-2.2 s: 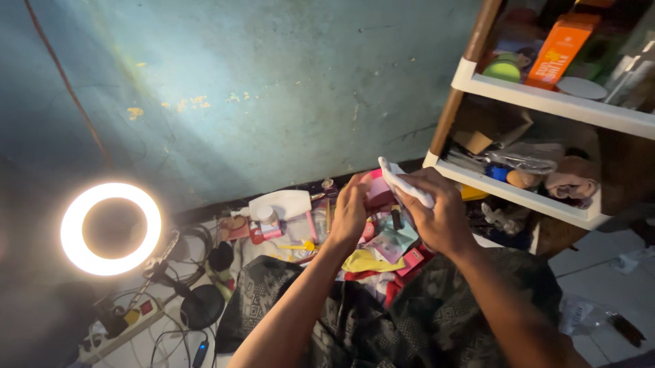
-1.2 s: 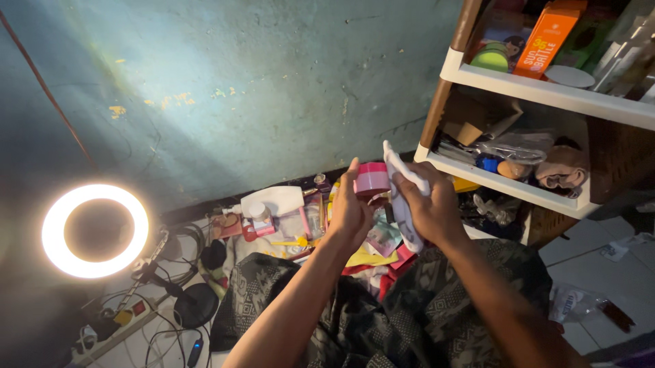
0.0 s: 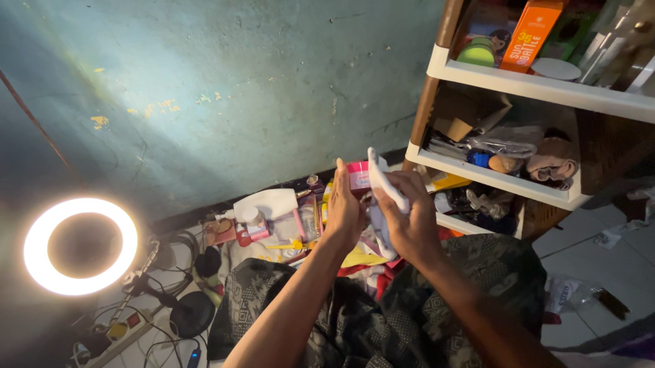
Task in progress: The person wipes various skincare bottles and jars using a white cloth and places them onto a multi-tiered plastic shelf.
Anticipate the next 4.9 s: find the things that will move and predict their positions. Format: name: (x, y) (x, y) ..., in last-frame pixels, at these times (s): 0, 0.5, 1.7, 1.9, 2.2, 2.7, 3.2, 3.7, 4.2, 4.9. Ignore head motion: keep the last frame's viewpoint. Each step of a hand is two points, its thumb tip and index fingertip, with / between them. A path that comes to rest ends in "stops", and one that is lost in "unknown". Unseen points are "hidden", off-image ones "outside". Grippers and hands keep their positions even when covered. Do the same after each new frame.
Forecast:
white patterned cloth: (383, 199) (401, 184) (387, 217) (385, 213) (395, 202) (417, 170) (443, 146) (483, 148) (495, 155) (498, 152)
jar with hot pink lid: (358, 176) (363, 181) (378, 166) (384, 160) (398, 148) (456, 119) (576, 60) (572, 71) (566, 67) (565, 56)
left hand: (337, 164)/(361, 172) (367, 174)/(365, 168) (369, 160)/(381, 154) (370, 155)/(390, 149) (386, 137)/(407, 147) (425, 122)/(418, 105) (471, 94)/(481, 63) (536, 102)/(545, 71) (550, 98)/(554, 67) (549, 99)/(554, 68)
right hand: (379, 192)/(380, 178) (398, 172)/(400, 164) (411, 154)/(396, 165) (392, 164)/(395, 141) (397, 152)/(400, 133) (461, 119)/(480, 89) (580, 58)/(615, 29) (564, 72)/(610, 44) (563, 69)/(607, 48) (581, 66)/(609, 36)

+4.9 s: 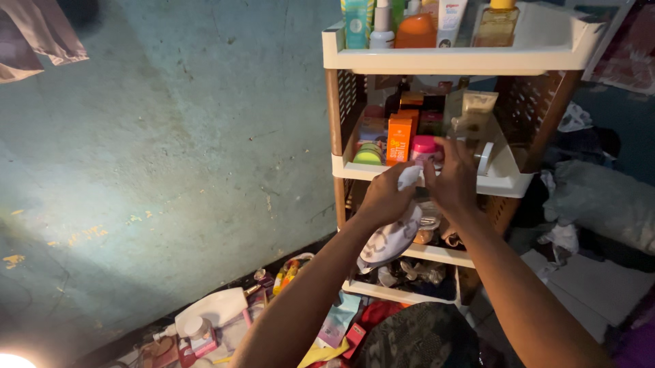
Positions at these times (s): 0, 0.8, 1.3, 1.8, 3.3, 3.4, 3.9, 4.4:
white patterned cloth: (393, 230) (393, 180) (408, 186) (410, 188) (363, 218) (353, 222) (298, 254) (268, 286)
left hand: (414, 186)/(412, 163) (381, 128)/(393, 119) (400, 136)/(415, 123) (415, 130)/(421, 126) (369, 161)/(369, 162) (358, 165)/(358, 166) (288, 204)/(292, 204) (244, 243)/(253, 250)
right hand: (427, 161)/(436, 141) (461, 134)/(463, 124) (489, 141)/(493, 133) (495, 146)/(499, 138) (404, 200)/(401, 190) (390, 204)/(390, 199) (320, 228)/(319, 223) (260, 286)/(259, 255)

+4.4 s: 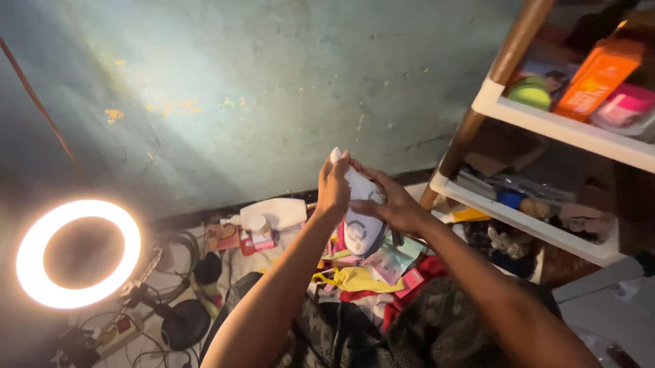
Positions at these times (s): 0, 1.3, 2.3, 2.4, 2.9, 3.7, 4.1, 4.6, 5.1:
white patterned cloth: (362, 210) (394, 250) (404, 182) (407, 181) (442, 214) (483, 200) (480, 166) (487, 223) (482, 235)
small coral pink jar: hidden (368, 241) (385, 188) (388, 190) (401, 168) (420, 147) (417, 156) (452, 144) (473, 146)
left hand: (345, 154)/(353, 165) (369, 233)/(360, 232) (377, 169)/(390, 168) (382, 170)/(395, 172) (407, 156)/(416, 165) (437, 137)/(438, 136) (458, 177)/(448, 143) (462, 171)/(447, 125) (498, 180)/(496, 126)
right hand: (357, 207)/(359, 173) (391, 234)/(389, 237) (417, 198)/(405, 178) (419, 199)/(410, 172) (438, 189)/(435, 182) (488, 192)/(468, 168) (499, 189)/(485, 161) (491, 176)/(473, 161) (527, 156)/(487, 140)

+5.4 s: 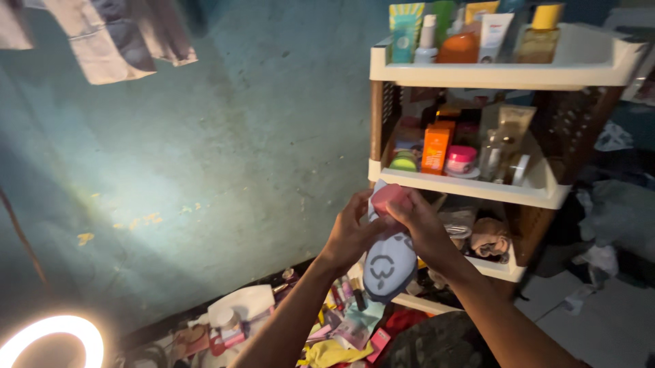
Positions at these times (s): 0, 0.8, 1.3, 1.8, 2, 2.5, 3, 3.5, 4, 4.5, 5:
white patterned cloth: (388, 258) (421, 229) (428, 229) (423, 219) (419, 221) (385, 232) (334, 258) (329, 272) (343, 293) (344, 308) (339, 300)
small coral pink jar: (391, 201) (472, 163) (464, 141) (467, 138) (462, 144) stops
small bottle with yellow cap: hidden hidden hidden hidden hidden hidden hidden (310, 289) (310, 289) (311, 289) (311, 267)
left hand: (389, 221)/(383, 194) (431, 190)/(427, 172) (443, 179)/(443, 161) (425, 174)/(429, 160) (413, 178)/(418, 165) (365, 183)/(370, 191) (306, 215)/(314, 226) (294, 260)/(300, 258) (320, 299)/(322, 297) (321, 306)/(312, 299) (322, 282)/(326, 275)
right hand: (395, 202)/(385, 196) (458, 171)/(484, 146) (462, 147)/(474, 130) (466, 145)/(472, 125) (456, 155)/(460, 136) (385, 199)/(387, 193) (320, 246)/(316, 236) (326, 265)/(321, 262) (342, 288)/(339, 282) (334, 293)/(336, 295) (331, 286)/(335, 289)

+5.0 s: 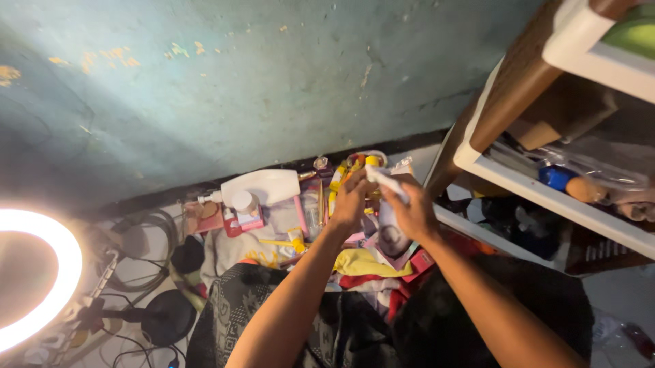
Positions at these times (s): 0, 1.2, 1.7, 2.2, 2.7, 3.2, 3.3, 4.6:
white patterned cloth: (390, 210) (488, 236) (551, 211) (534, 239) (519, 251) (555, 231) (537, 229) (485, 287)
small bottle with yellow cap: (370, 169) (507, 174) (564, 258) (562, 246) (571, 234) (624, 300) outside outside
left hand: (370, 182)/(377, 172) (421, 122)/(450, 147) (474, 137)/(469, 157) (455, 138)/(484, 155) (451, 140)/(468, 159) (492, 156)/(496, 183) (511, 154)/(510, 173) (506, 129)/(495, 126)
right hand: (384, 190)/(385, 193) (472, 237)/(480, 201) (541, 205)/(556, 158) (515, 240)/(521, 199) (510, 260)/(508, 215) (573, 198)/(573, 162) (573, 175)/(554, 157) (491, 210)/(516, 135)

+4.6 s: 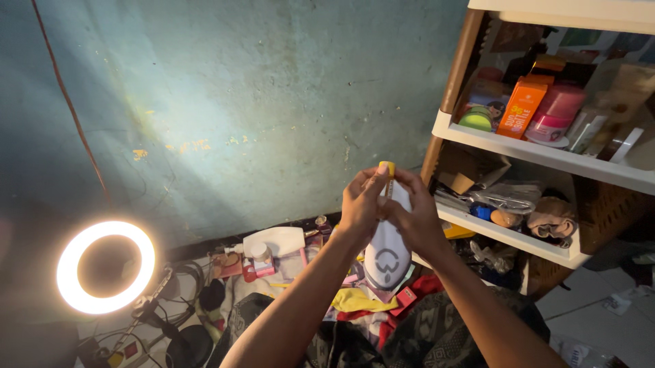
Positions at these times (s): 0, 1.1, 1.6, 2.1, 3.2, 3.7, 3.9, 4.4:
white patterned cloth: (389, 240) (407, 242) (413, 249) (419, 243) (412, 246) (394, 247) (427, 220) (527, 134)
small bottle with yellow cap: (387, 181) (467, 198) (468, 226) (472, 230) (460, 239) (475, 216) (507, 182) outside
multi-tiered plastic shelf: (532, 158) (532, 158) (539, 160) (540, 164) (524, 168) (544, 169) stops
left hand: (381, 167)/(388, 171) (437, 188)/(410, 176) (429, 193)/(413, 191) (421, 196)/(412, 197) (407, 205)/(395, 206) (411, 179)/(402, 175) (450, 148)/(445, 144) (612, 6)/outside
right hand: (382, 200)/(390, 171) (454, 195)/(457, 193) (460, 229)/(474, 215) (465, 232)/(473, 221) (453, 242)/(458, 231) (466, 209)/(461, 207) (501, 175)/(492, 166) outside

